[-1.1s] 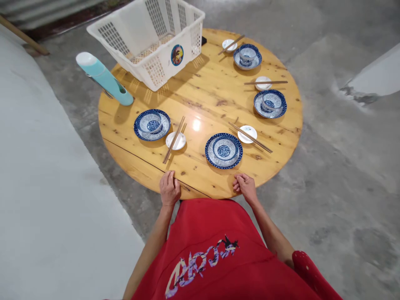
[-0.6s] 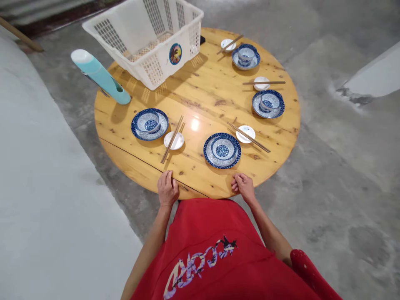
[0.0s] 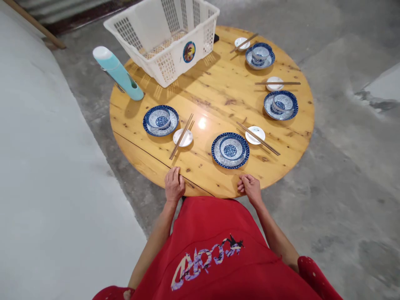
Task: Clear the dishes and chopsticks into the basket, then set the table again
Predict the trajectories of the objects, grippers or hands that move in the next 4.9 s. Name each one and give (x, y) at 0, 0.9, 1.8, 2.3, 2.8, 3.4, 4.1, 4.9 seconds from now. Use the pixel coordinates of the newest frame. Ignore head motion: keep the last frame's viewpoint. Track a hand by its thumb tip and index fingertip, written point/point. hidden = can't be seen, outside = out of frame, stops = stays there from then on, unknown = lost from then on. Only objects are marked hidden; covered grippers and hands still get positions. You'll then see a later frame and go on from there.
left hand: (181, 177)/(180, 167) (181, 177)/(180, 168) (181, 177)/(180, 168) (181, 178)/(180, 168) (174, 176)/(174, 167) (170, 154)/(166, 149) (179, 154)/(176, 152) (181, 156)/(179, 158)
right hand: (241, 176)/(241, 179) (241, 176)/(240, 178) (241, 176)/(241, 178) (242, 176)/(242, 178) (244, 178)/(242, 178) (245, 177)/(243, 177) (244, 176)/(243, 178) (265, 149)/(270, 142)

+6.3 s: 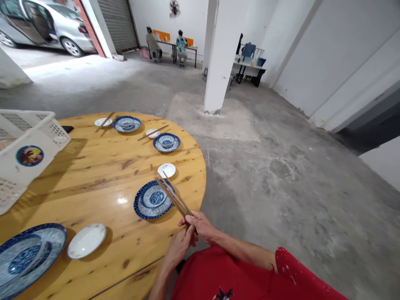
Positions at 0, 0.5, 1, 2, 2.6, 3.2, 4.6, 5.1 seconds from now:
bundle of wooden chopsticks: (177, 203) (224, 184) (236, 167) (191, 141) (197, 118) (180, 120) (159, 114) (161, 117)
left hand: (192, 223)/(196, 233) (225, 174)/(227, 178) (242, 158)/(244, 161) (193, 138)/(193, 139) (198, 111)/(199, 115) (182, 113)/(186, 116) (157, 103)/(160, 109) (159, 106)/(162, 111)
right hand: (187, 215)/(184, 223) (234, 199)/(230, 206) (242, 179)/(240, 181) (225, 147)/(225, 151) (207, 121)/(210, 124) (191, 121)/(195, 124) (170, 116)/(169, 117) (172, 118)/(172, 119)

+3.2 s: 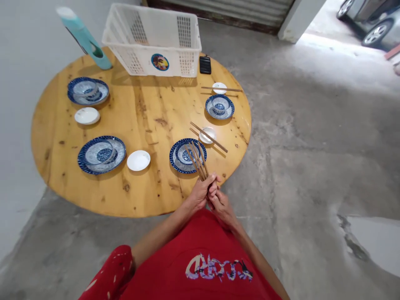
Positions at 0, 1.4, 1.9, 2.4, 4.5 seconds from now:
bundle of wooden chopsticks: (202, 170) (224, 134) (216, 138) (214, 143) (226, 126)
left hand: (216, 173)/(218, 180) (235, 124)/(236, 132) (225, 129)/(229, 137) (219, 133)/(224, 141) (229, 115)/(231, 122)
right hand: (209, 194)/(208, 201) (236, 151)/(239, 151) (233, 155)/(234, 155) (229, 159)/(230, 157) (236, 85)/(235, 82)

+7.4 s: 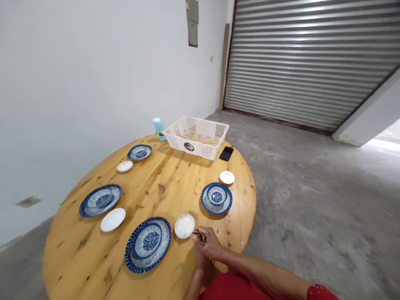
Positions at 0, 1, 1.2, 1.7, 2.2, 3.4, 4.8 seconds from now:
bundle of wooden chopsticks: (201, 236) (258, 217) (290, 211) (295, 204) (281, 169) (231, 134) (211, 135)
right hand: (191, 238)/(201, 240) (257, 225)/(261, 232) (294, 217)/(298, 226) (296, 203)/(300, 213) (275, 167)/(279, 174) (238, 129)/(239, 135) (210, 137)/(212, 137)

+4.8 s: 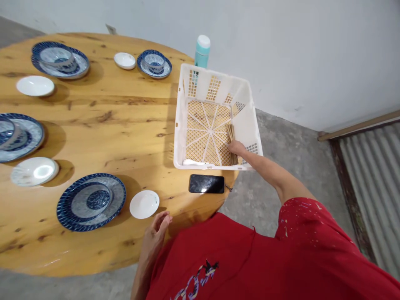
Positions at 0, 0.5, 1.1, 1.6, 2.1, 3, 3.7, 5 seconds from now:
left hand: (171, 215)/(170, 214) (170, 215)/(169, 214) (166, 216)/(167, 215) (166, 222)/(169, 221) (161, 243)/(165, 244) outside outside outside
right hand: (227, 145)/(231, 148) (230, 147)/(233, 151) (232, 150)/(234, 154) (243, 153)/(241, 146) (205, 217)/(200, 214) outside outside outside

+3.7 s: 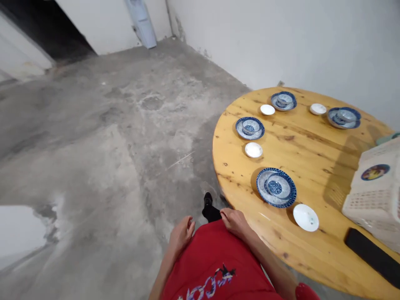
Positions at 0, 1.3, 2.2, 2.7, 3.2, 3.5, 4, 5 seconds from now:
left hand: (192, 224)/(193, 221) (168, 121)/(168, 124) (201, 91)/(200, 95) (224, 85)/(222, 88) (233, 73)/(231, 77) (244, 74)/(241, 77) (281, 70)/(276, 74) (347, 105)/(339, 107)
right hand: (223, 215)/(221, 217) (184, 123)/(184, 126) (215, 88)/(214, 92) (227, 89)/(225, 92) (234, 73)/(232, 77) (239, 77)/(237, 80) (264, 80)/(261, 83) (273, 83)/(270, 88)

